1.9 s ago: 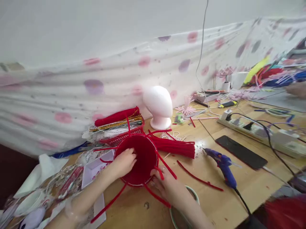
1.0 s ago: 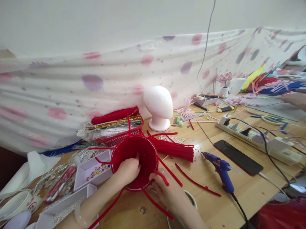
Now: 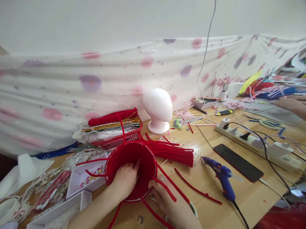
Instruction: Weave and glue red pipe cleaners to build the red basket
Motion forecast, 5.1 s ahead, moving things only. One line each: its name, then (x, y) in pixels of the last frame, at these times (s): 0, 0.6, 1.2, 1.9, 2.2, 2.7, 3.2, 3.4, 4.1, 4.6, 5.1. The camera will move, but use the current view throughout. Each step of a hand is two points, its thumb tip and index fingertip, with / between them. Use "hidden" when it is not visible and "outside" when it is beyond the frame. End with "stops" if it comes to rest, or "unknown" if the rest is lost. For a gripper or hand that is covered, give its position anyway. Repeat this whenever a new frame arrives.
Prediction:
left hand: (135, 175)/(138, 161) (137, 174)/(136, 164) (137, 170)/(136, 172) (136, 175)/(135, 181) (137, 178)/(136, 182) (137, 182)/(135, 181) (137, 180)/(134, 176) (136, 179)/(134, 175) (139, 180)/(138, 174) (137, 177)/(136, 175) (141, 180)/(140, 171)
right hand: (154, 188)/(147, 192) (152, 187)/(144, 187) (153, 188)/(144, 186) (154, 192)/(146, 187) (155, 195)/(146, 188) (154, 194)/(145, 187) (154, 193)/(145, 186) stops

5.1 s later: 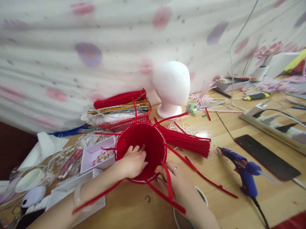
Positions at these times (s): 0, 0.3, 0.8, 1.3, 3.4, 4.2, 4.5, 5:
red pipe cleaner basket: (141, 153) (142, 155) (147, 158) (137, 189) (137, 211) stops
left hand: (149, 164)/(149, 156) (131, 148)/(134, 151) (132, 175)/(132, 159) (124, 162)/(134, 157) (61, 224)/(72, 198) (69, 164)/(62, 191) unknown
right hand: (162, 178)/(152, 172) (166, 177)/(156, 173) (173, 190)/(160, 177) outside (154, 195)/(153, 179) (189, 163)/(176, 151) (211, 181)/(200, 162) (191, 192)/(210, 205)

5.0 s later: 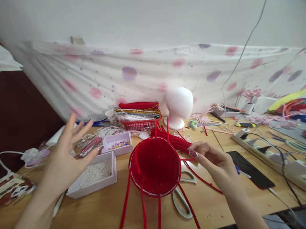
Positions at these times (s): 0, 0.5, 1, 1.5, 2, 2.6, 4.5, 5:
red pipe cleaner basket: (155, 167) (155, 167) (155, 167) (155, 167) (155, 167) (155, 167) (152, 157) (151, 156)
left hand: (98, 144)/(72, 113) (166, 144)/(169, 142) (161, 137)/(165, 142) (114, 117)/(115, 114) (140, 121)/(137, 129) (151, 134)/(157, 131) (152, 147)/(147, 146) (150, 144)/(148, 147)
right hand: (192, 151)/(201, 163) (179, 145)/(170, 147) (181, 160)/(167, 143) (212, 148)/(209, 165) (178, 143)/(171, 144) (158, 137)/(151, 140) unknown

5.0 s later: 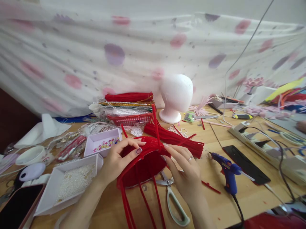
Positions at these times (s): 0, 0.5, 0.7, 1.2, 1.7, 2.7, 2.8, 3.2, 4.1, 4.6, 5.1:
red pipe cleaner basket: (142, 162) (142, 160) (141, 160) (142, 160) (143, 157) (144, 159) (145, 159) (147, 157) (148, 157) (151, 157) (149, 156)
left hand: (140, 148)/(138, 151) (139, 146)/(136, 151) (137, 147)/(135, 152) (136, 154)/(135, 159) (137, 144)/(136, 148) (142, 147)/(138, 153) (143, 146)/(140, 152) (140, 147)/(138, 151) (139, 147)/(146, 146) (147, 144)/(150, 148) (146, 144)/(147, 147)
right hand: (167, 154)/(162, 146) (162, 148)/(156, 140) (162, 148)/(155, 140) (162, 148)/(156, 140) (164, 147)/(158, 138) (151, 148)/(149, 144) (152, 146)/(151, 144) (153, 144)/(153, 142) (158, 143)/(159, 142) (156, 144)/(157, 143) (159, 142)/(157, 140)

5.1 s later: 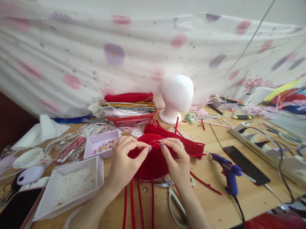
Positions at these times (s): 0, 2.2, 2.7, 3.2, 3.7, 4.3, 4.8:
red pipe cleaner basket: (150, 158) (143, 151) (145, 151) (144, 151) (138, 153) (140, 156) (136, 159)
left hand: (147, 146)/(149, 149) (119, 133)/(121, 134) (128, 129)/(129, 131) (126, 129)/(125, 132) (118, 133)/(117, 135) (118, 142)/(114, 145) (114, 147)/(110, 153)
right hand: (161, 144)/(158, 142) (187, 166)/(183, 166) unknown

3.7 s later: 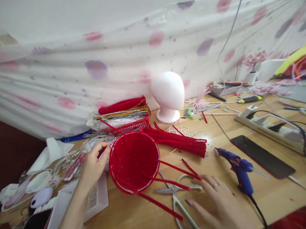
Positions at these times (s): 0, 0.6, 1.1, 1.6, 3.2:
red pipe cleaner basket: (134, 162) (134, 166) (131, 169) (138, 167) (140, 170)
scissors with pale handles: (178, 193) (179, 193) (181, 193) (212, 195) (245, 202)
left hand: (110, 146)/(111, 147) (110, 156)/(108, 158) (105, 161)/(103, 167) (115, 152)/(114, 154) (112, 183)/(117, 175)
right hand: (192, 198)/(189, 184) (188, 203)/(181, 186) (187, 198)/(183, 194) (210, 205)/(218, 201) (244, 209)/(214, 183)

